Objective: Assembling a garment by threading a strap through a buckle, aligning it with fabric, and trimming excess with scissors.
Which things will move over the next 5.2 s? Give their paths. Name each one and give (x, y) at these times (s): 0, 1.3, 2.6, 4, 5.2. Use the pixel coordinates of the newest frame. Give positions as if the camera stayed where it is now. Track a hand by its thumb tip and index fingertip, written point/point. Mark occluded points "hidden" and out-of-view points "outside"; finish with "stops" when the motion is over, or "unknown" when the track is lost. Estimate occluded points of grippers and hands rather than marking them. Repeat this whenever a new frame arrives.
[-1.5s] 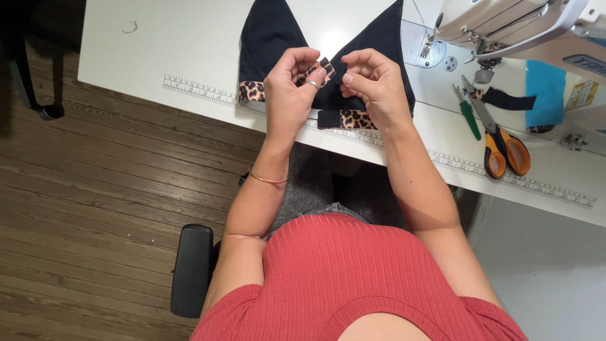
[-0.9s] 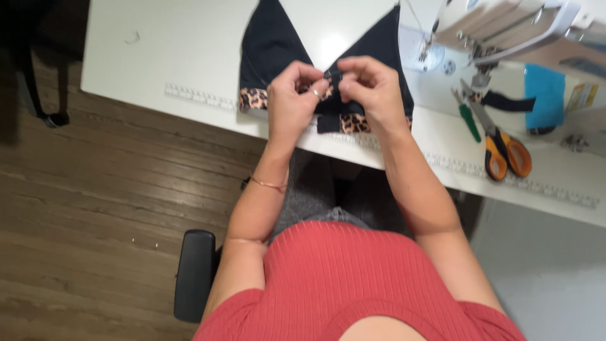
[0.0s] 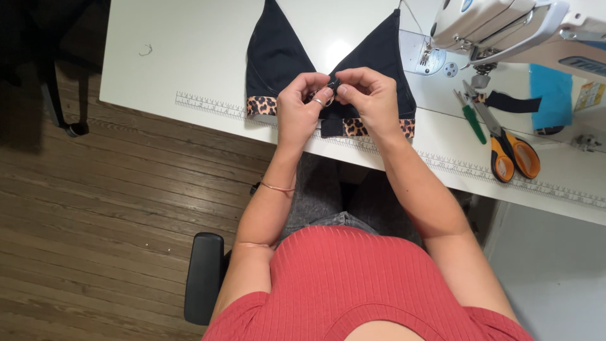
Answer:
black bra top with leopard-print band: (329, 87) (329, 91) (267, 26) stops
small black fastener tab: (334, 81) (335, 93) (412, 89) (414, 58) (413, 55)
left hand: (329, 89)/(326, 78) (331, 99)/(333, 93) (405, 95)/(407, 89) (410, 60)/(411, 54) (405, 57)/(407, 55)
right hand: (338, 87)/(338, 74) (338, 94)/(342, 89) (404, 79)/(414, 84) (530, 109)/(522, 110) (576, 161)/outside

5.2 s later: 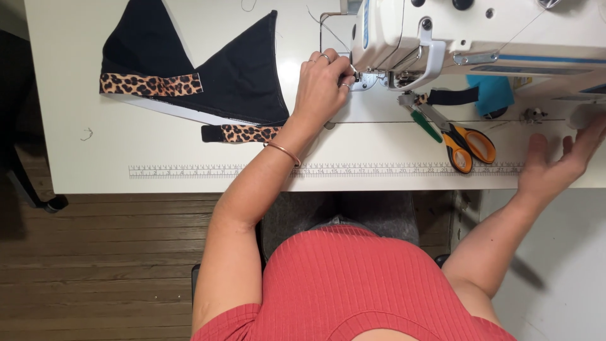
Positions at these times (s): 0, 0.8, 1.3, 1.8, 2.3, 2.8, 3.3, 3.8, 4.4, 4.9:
small black fastener tab: (352, 75) (353, 77) (352, 75) (351, 74) (351, 73) (350, 73) hidden hidden (348, 47) (334, 60)
left hand: (346, 79)/(347, 77) (346, 77)/(346, 78) (346, 75)/(345, 76) (351, 75)/(348, 74) (350, 75)/(349, 74) (350, 72)/(346, 72) (351, 70)/(348, 71) (348, 62)/(344, 62) (341, 48)/(333, 48) (327, 62)/(321, 64)
right hand: (535, 138)/(604, 117) (535, 139)/(597, 118) (539, 144)/(590, 118) (559, 144)/(555, 125) (554, 146)/(581, 117) (554, 148)/(578, 119) (538, 149)/(533, 139) (456, 142)/(450, 132) (472, 161)/(483, 129) (485, 164)/(467, 143)

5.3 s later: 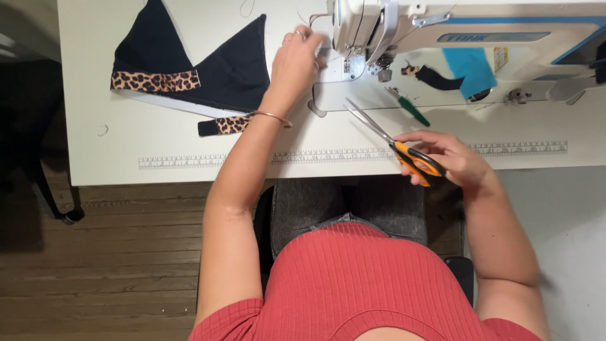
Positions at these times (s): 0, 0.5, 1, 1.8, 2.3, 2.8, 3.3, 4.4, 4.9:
small black fastener tab: (317, 60) (316, 70) (314, 81) (320, 72) (328, 73) (321, 78) (312, 72) (329, 123) (295, 139)
orange and black scissors: (400, 148) (371, 131) (356, 122) (355, 135) (355, 132) (360, 131) (441, 143) (484, 118) (484, 118)
left hand: (316, 58)/(322, 51) (310, 65)/(307, 67) (300, 76)/(299, 78) (309, 71)/(311, 75) (316, 74)/(316, 80) (320, 79)/(321, 82) (298, 16)/(294, 25) (326, 121)/(322, 121) (204, 143)/(208, 132)
right hand: (421, 154)/(397, 141) (388, 147)/(371, 126) (366, 134)/(354, 114) (370, 148)/(356, 128) (368, 151)/(358, 128) (370, 152)/(361, 126) (451, 166)/(451, 154) (334, 127)/(333, 123) (301, 136)/(304, 140)

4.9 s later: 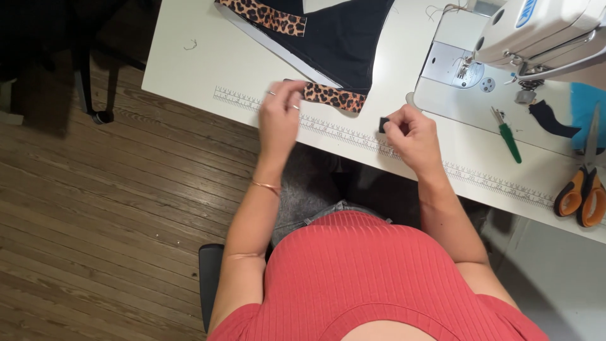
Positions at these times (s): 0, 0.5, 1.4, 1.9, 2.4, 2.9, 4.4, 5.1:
black bra top with leopard-print band: (307, 36) (307, 34) (312, 32) (305, 32) (341, 45) (348, 55) (345, 57) (343, 58)
small black fastener tab: (384, 125) (387, 114) (425, 148) (421, 122) (415, 94) (406, 73) (398, 75) (394, 78)
left hand: (296, 95)/(305, 85) (317, 94)/(310, 86) (256, 14)/(254, 22) (278, 18)/outside (355, 47)/(362, 44) (388, 65)/(380, 72) (389, 76)/(392, 75) (385, 80)/(388, 82)
right hand: (387, 124)/(390, 129) (384, 118)/(388, 100) (404, 144)/(402, 138) (416, 138)/(411, 137) (414, 97)/(421, 72) (404, 74)/(406, 80) (398, 76)/(398, 77) (395, 78)/(396, 75)

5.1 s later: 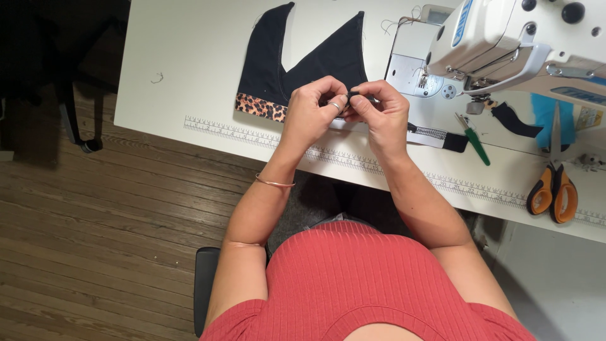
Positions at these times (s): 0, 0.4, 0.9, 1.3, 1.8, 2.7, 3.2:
black bra top with leopard-print band: (301, 80) (299, 80) (298, 80) (298, 80) (298, 80) (302, 75) (318, 78)
small black fastener tab: (351, 96) (352, 99) (355, 98) (353, 98) (349, 104) (325, 80) (346, 92)
left hand: (343, 98)/(346, 100) (342, 103)/(346, 104) (342, 105)/(345, 105) (341, 111)/(343, 111) (338, 105)/(343, 104) (321, 80)/(320, 72) (344, 99)/(345, 86)
right hand: (353, 95)/(354, 91) (351, 97)/(353, 95) (358, 93)/(358, 93) (358, 94)/(361, 94) (351, 97)/(353, 101) (322, 115)/(326, 105) (354, 95)/(353, 98)

